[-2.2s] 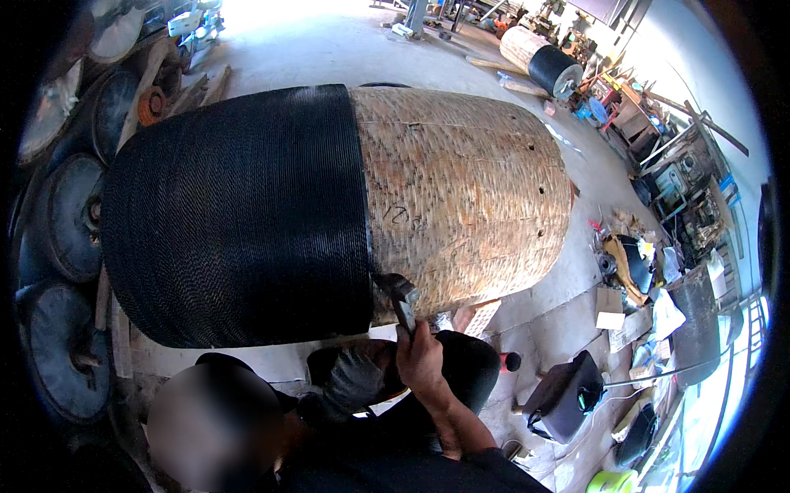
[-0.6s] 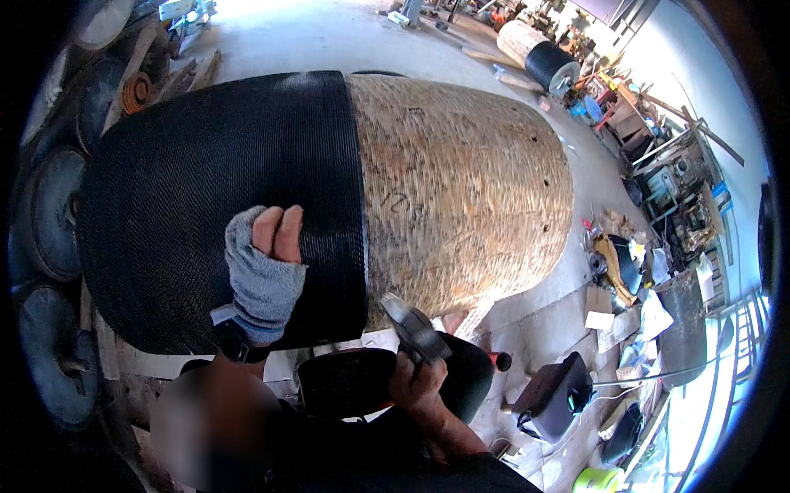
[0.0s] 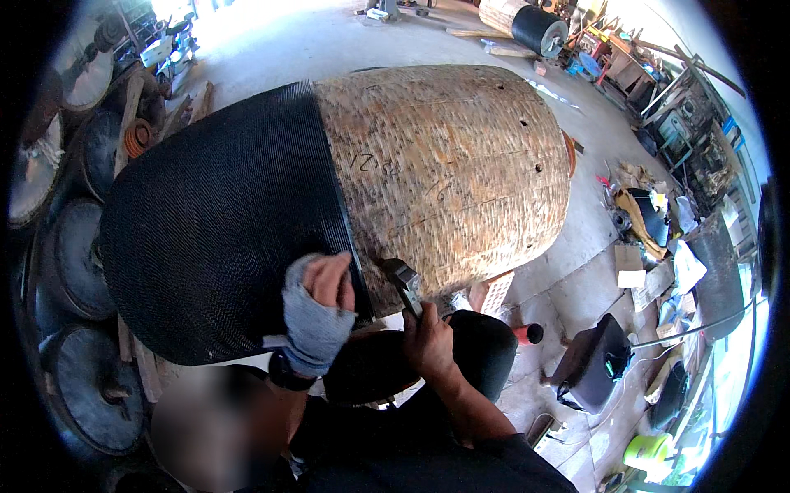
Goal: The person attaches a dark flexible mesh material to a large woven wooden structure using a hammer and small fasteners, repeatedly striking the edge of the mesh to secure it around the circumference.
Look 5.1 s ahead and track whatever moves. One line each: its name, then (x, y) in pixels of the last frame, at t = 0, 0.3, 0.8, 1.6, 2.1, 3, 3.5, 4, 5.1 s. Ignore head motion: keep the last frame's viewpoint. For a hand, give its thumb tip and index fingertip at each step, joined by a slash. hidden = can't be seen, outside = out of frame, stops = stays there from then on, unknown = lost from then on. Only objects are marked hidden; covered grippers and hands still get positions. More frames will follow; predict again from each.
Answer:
metal hammer: (405, 286) (406, 290) (403, 302) (415, 299) (400, 305) (430, 324) (401, 303) (422, 308) (424, 308)
left hand: (346, 280)/(343, 252) (362, 298)/(358, 264) (373, 292)/(358, 254) (376, 299)/(351, 257) (394, 373)/(391, 359) (394, 371)/(388, 363) (387, 379)/(382, 369) (383, 361)/(377, 353) (312, 271)/(307, 256)
right hand: (408, 316)/(419, 311) (410, 322)/(421, 322) (407, 331)/(417, 326) (412, 336)/(422, 323) (408, 335)/(414, 326) (418, 342)/(420, 339) (410, 331)/(415, 327) (416, 339)/(420, 331) (421, 338)/(425, 337)

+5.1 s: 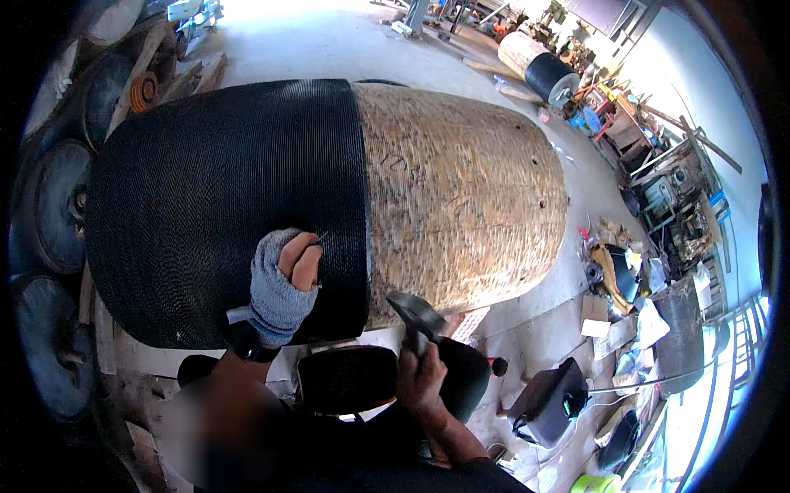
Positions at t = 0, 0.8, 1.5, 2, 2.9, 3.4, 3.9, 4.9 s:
metal hammer: (416, 322) (436, 337) (428, 355) (395, 322) (391, 326) (393, 327) (431, 365) (401, 324)
large wooden drum half covered in black mesh: (339, 210) (341, 210) (341, 220) (341, 229) stops
left hand: (316, 263)/(319, 246) (320, 248)/(322, 226) (305, 239)/(316, 218) (362, 326)/(367, 303) (373, 318)/(368, 282) (371, 331)/(351, 291) (370, 396)/(368, 381) (372, 393)/(365, 386)
right hand: (409, 351)/(412, 351) (410, 354)/(415, 351) (406, 351)/(408, 343) (400, 354)/(412, 350) (394, 363)/(407, 355) (398, 362)/(408, 355) (406, 371)/(414, 361) (403, 361)/(407, 356)

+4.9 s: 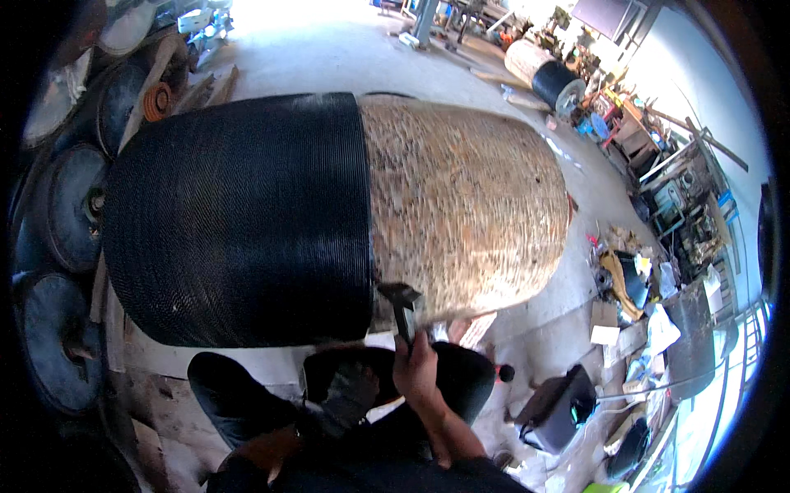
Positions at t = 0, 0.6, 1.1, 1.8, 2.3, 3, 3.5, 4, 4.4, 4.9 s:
metal hammer: (402, 307) (455, 357) (419, 320) (432, 336) (417, 312) (405, 318) (401, 334) (397, 337) (395, 334) (429, 358)
large wooden drum half covered in black mesh: (347, 218) (347, 218) (347, 218) (347, 218) (349, 213) (352, 231) (352, 250) stops
left hand: (373, 383)/(366, 376) (371, 387)/(367, 379) (372, 384)/(370, 378) (377, 382)/(376, 373) (310, 279)/(318, 258) (299, 258)/(313, 238) (366, 332)/(371, 309) (376, 329)/(370, 293) (378, 326)/(367, 291) (381, 369)/(371, 344)
right hand: (404, 345)/(408, 340) (416, 354)/(417, 355) (407, 343)/(413, 342) (405, 347)/(416, 345) (404, 344)/(416, 336) (403, 352)/(413, 349) (403, 363)/(412, 366) (400, 369)/(408, 364) (402, 367)/(410, 359) (410, 372)/(414, 368)

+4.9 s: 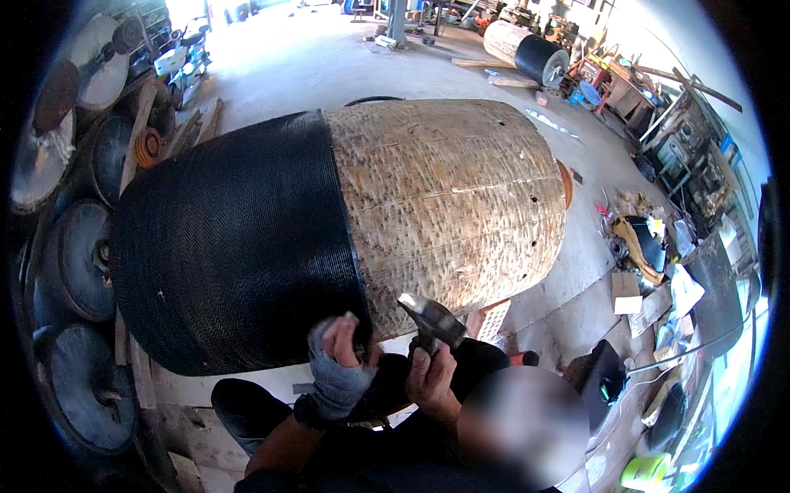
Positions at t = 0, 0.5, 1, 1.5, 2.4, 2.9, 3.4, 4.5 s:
metal hammer: (430, 325) (397, 301) (441, 320) (464, 338) (408, 304) (440, 322) (404, 300) (408, 323)
left hand: (377, 344)/(358, 312) (394, 392)/(390, 383) (392, 389)/(387, 384) (392, 387)/(386, 380) (366, 358)/(366, 342) (296, 279)/(291, 263) (289, 280)/(288, 260) (365, 323)/(362, 300)

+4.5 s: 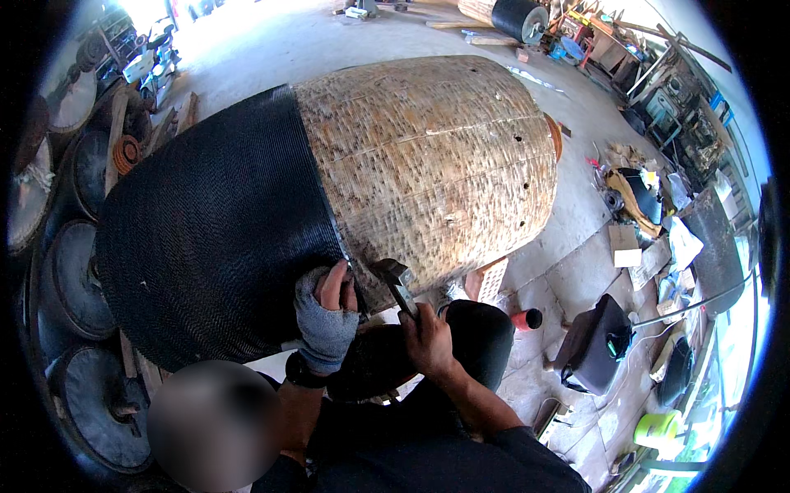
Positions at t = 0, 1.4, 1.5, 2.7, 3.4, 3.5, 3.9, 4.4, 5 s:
metal hammer: (397, 283) (422, 307) (421, 308) (394, 285) (395, 280) (397, 298) (407, 293) (448, 317) (419, 295)
left hand: (351, 287)/(343, 262) (360, 314)/(335, 281) (363, 321)/(344, 289) (390, 358)/(386, 350) (323, 286)/(316, 285) (304, 266)/(297, 264) (301, 260)/(294, 253) (301, 256)/(295, 242) (295, 256)/(291, 237)
right hand: (403, 317)/(414, 312) (411, 329)/(419, 322) (409, 327)/(417, 320) (408, 322)/(412, 320) (407, 321)/(415, 312) (407, 328)/(414, 324) stops

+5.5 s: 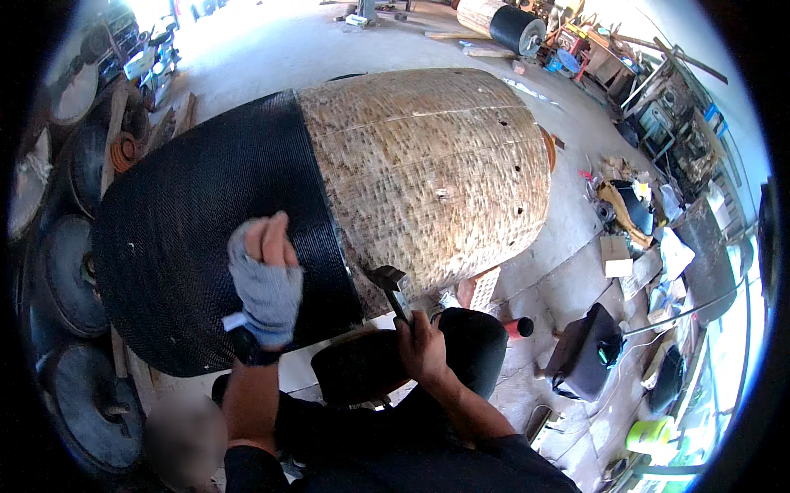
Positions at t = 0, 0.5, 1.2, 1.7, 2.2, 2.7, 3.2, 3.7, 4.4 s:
metal hammer: (393, 290) (395, 298) (386, 306) (387, 305) (409, 313) (422, 317) (399, 300) (440, 315) (404, 301)
large wooden drum half covered in black mesh: (323, 211) (331, 233) (331, 233) (331, 233) (331, 233) (331, 233) (329, 253) stops
left hand: (291, 241)/(287, 216) (351, 305)/(346, 280) (366, 304)/(345, 267) (367, 303)/(342, 268) (398, 372)/(395, 355) (407, 383)/(402, 377) (319, 310)/(319, 294) (322, 308)/(323, 293) (323, 312)/(321, 299)
right hand: (399, 322)/(409, 318) (402, 331)/(410, 331) (400, 341)/(407, 331) (405, 343)/(413, 336) (413, 343)/(416, 338) (418, 343)/(422, 335) (411, 332)/(422, 329) (427, 349)/(429, 338) (414, 338)/(421, 337)

